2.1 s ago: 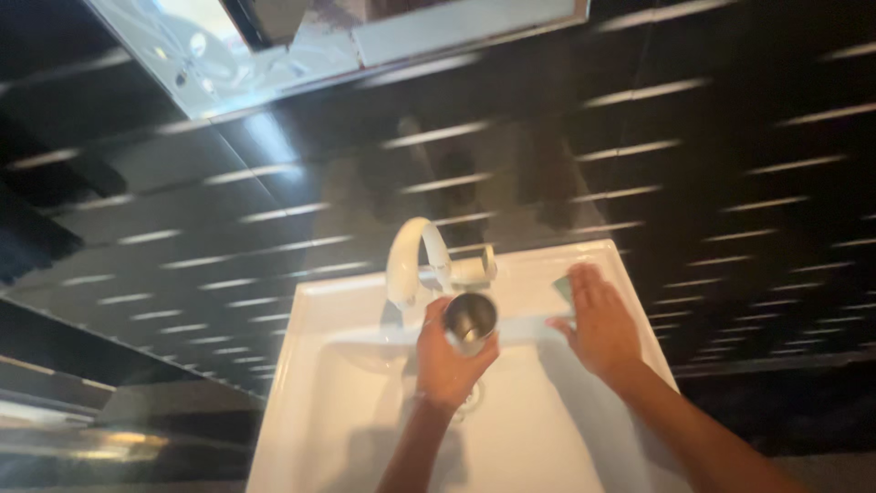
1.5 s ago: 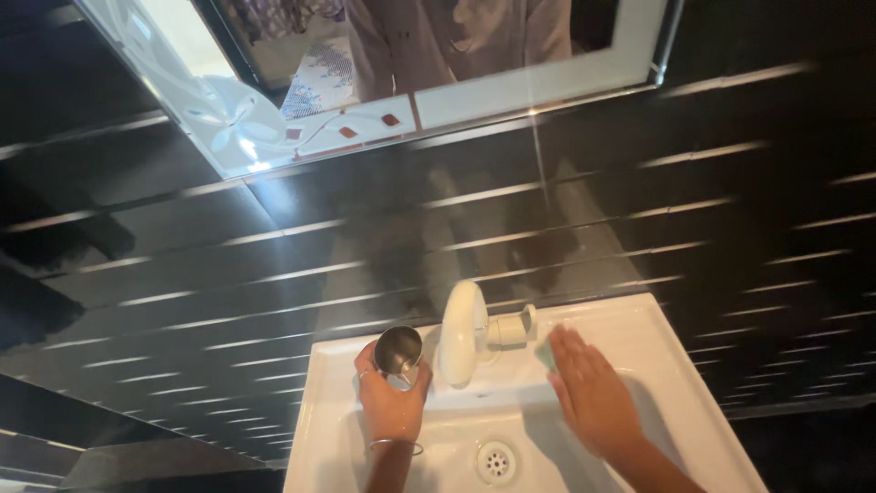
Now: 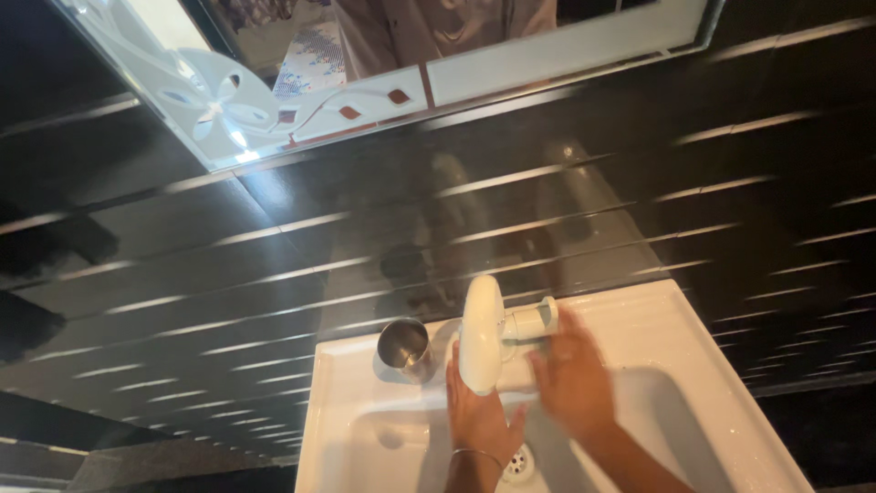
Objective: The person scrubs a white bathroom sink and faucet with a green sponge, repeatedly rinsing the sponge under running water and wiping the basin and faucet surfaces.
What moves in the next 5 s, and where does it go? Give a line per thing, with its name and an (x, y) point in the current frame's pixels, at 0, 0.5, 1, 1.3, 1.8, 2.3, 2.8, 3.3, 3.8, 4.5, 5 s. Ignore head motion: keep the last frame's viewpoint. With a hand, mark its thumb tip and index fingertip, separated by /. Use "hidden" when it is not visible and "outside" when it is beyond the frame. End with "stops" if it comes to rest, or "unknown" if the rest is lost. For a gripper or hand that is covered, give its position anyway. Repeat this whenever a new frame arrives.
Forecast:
green sponge: (534, 342) (624, 330) (608, 360) (556, 365) (584, 379) (601, 424) (555, 412) (592, 411) (580, 416) (499, 436) outside
left hand: (520, 399)/(481, 344) (526, 406)/(485, 357) (532, 417)/(487, 359) (527, 416)/(490, 356) (520, 414)/(492, 357) (511, 462)/(515, 405) outside/(467, 453) outside/(467, 459) outside/(471, 472) outside outside
right hand: (535, 356)/(552, 318) (607, 344)/(634, 306) (611, 387)/(602, 322) (574, 393)/(556, 333) (614, 401)/(588, 352) (550, 463)/(554, 409) (535, 474)/(531, 411) (564, 469)/(554, 409) (578, 492)/(564, 429) outside/(480, 442) outside

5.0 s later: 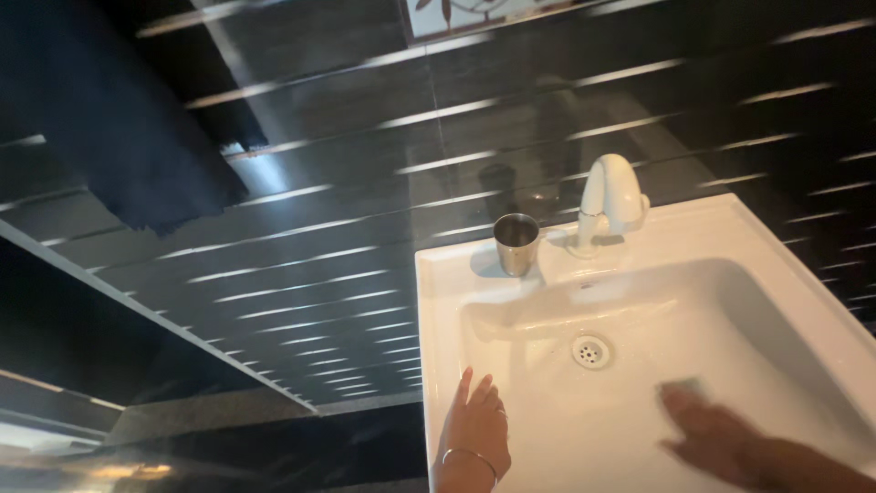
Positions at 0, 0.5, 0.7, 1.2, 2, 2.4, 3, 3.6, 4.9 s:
green sponge: (682, 392) outside (740, 447) (738, 483) hidden hidden hidden (440, 276) (498, 395)
left hand: (500, 432)/(496, 407) (533, 469)/(522, 461) (565, 479)/(548, 475) outside (414, 406)/(423, 389) (409, 386)/(414, 359) (406, 356)/(400, 334) (432, 320)/(421, 304) (471, 394)/(448, 351)
right hand: (669, 454)/(665, 404) outside (719, 461)/(713, 446) outside/(713, 471) outside/(477, 445) (414, 416)/(415, 364) (435, 373)/(431, 333) (442, 301)/(436, 267) (496, 414)/(502, 385)

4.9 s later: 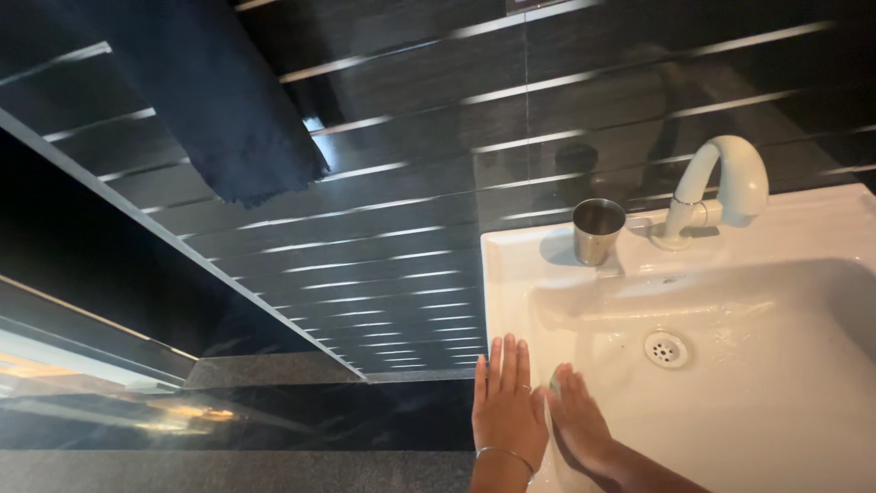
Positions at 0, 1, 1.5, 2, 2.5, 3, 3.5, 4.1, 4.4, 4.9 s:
green sponge: (557, 386) (554, 350) (719, 437) (824, 491) outside outside (819, 239) (756, 233) (750, 212) (822, 213)
left hand: (542, 386)/(518, 341) (559, 378)/(547, 325) (561, 428)/(548, 391) outside/(596, 452) (717, 466)/(681, 416) (818, 360)/(789, 318) (765, 300)/(756, 256) (677, 316)/(684, 272) (679, 317)/(683, 272) (688, 317)/(684, 267)
right hand: (554, 406)/(561, 377) (558, 377)/(558, 339) (705, 454)/(720, 403) outside/(789, 490) outside outside (829, 264)/(830, 220) (768, 249)/(779, 212) (738, 227)/(774, 191) (814, 226)/(845, 190)

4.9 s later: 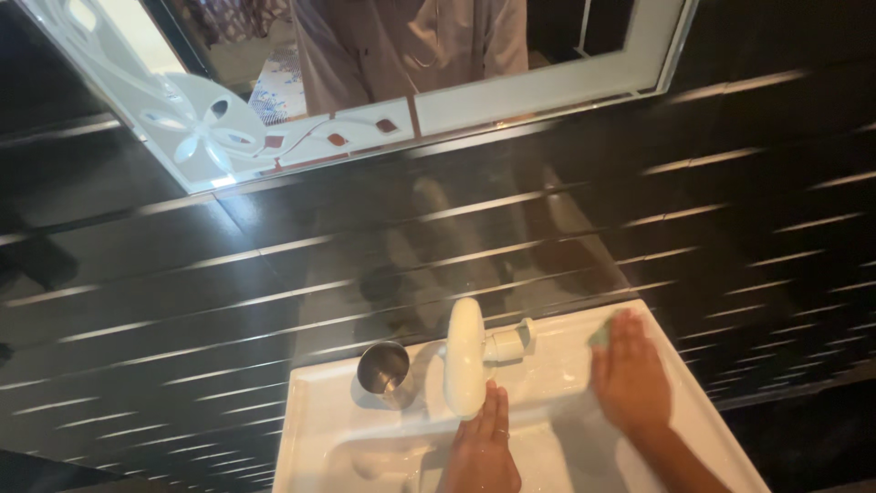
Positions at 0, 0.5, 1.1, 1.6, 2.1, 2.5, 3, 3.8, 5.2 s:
steel cup: (387, 375) (387, 375) (387, 375) (387, 375) (387, 375) (385, 374) (319, 403) (248, 422) (332, 388)
green sponge: (602, 337) (651, 393) (547, 380) (498, 412) (487, 411) (479, 411) (375, 416) (313, 394) (489, 387)
left hand: (501, 450)/(496, 392) (558, 446)/(558, 388) (487, 483)/(489, 418) (459, 470)/(463, 415) (428, 434)/(387, 409) (407, 389)/(366, 370) (340, 414)/(299, 395) (279, 429)/(240, 429) (362, 418)/(301, 404)
right hand: (596, 350)/(618, 314) (651, 424)/(665, 369) (579, 402)/(551, 358) (526, 417)/(507, 389) (522, 398)/(522, 363) (503, 444)/(476, 393) (392, 429)/(383, 384) (316, 411)/(324, 364) (489, 392)/(491, 377)

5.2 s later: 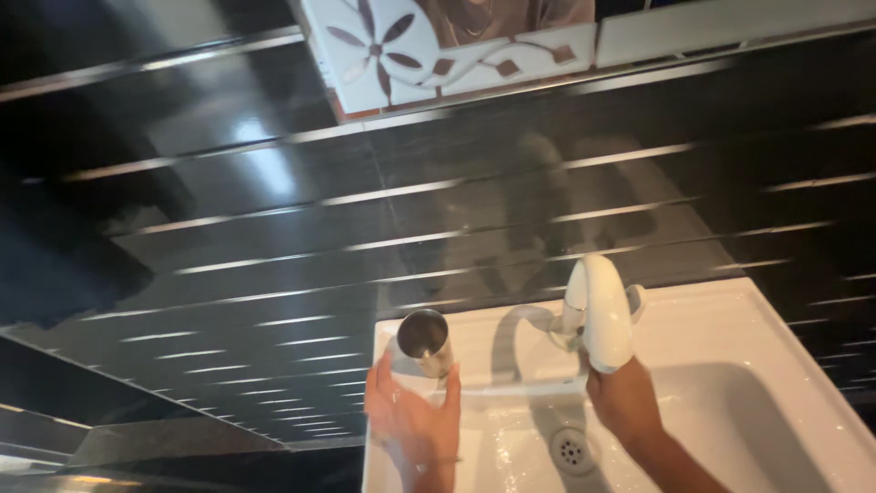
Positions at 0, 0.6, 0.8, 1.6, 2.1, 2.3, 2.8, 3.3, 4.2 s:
green sponge: (583, 353) (643, 338) (665, 333) (694, 338) (588, 331) (568, 355) (590, 317) (615, 337) (614, 279)
left hand: (457, 374)/(396, 356) (569, 389)/(547, 327) (568, 389)/(546, 330) (514, 328)/(561, 345) (528, 280)/(608, 293) (531, 280)/(614, 293) (530, 290)/(597, 297) (550, 284)/(615, 287) (576, 291)/(573, 298)
right hand: (585, 359)/(585, 344) (649, 386)/(626, 351) (670, 349)/(669, 317) (711, 356)/(686, 327) (607, 367)/(580, 314) (583, 368)/(575, 312) (594, 363)/(583, 311) (638, 363)/(603, 315) (593, 289)/(584, 256)

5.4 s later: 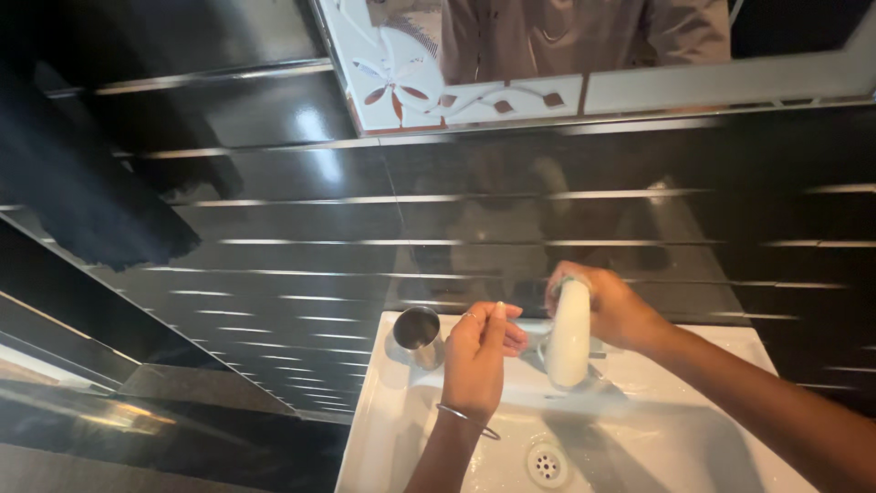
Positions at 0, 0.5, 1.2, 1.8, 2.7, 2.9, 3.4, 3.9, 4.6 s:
green sponge: (564, 285) hidden hidden (614, 328) (622, 327) (625, 326) hidden hidden (626, 305)
left hand: (498, 309)/(518, 315) (515, 303)/(533, 305) (538, 315)/(565, 299) (552, 341)/(561, 318) (571, 319)/(577, 308) (566, 311)/(580, 309) (561, 312)/(579, 317) (555, 309)/(572, 308) (577, 319)/(580, 323)
right hand: (552, 317)/(549, 301) (557, 344)/(554, 316) (618, 369)/(598, 325) (610, 387)/(597, 330) (652, 343)/(654, 339) (618, 340)/(637, 323) (617, 345)/(620, 343) (622, 345)/(629, 338) (614, 299)/(635, 324)

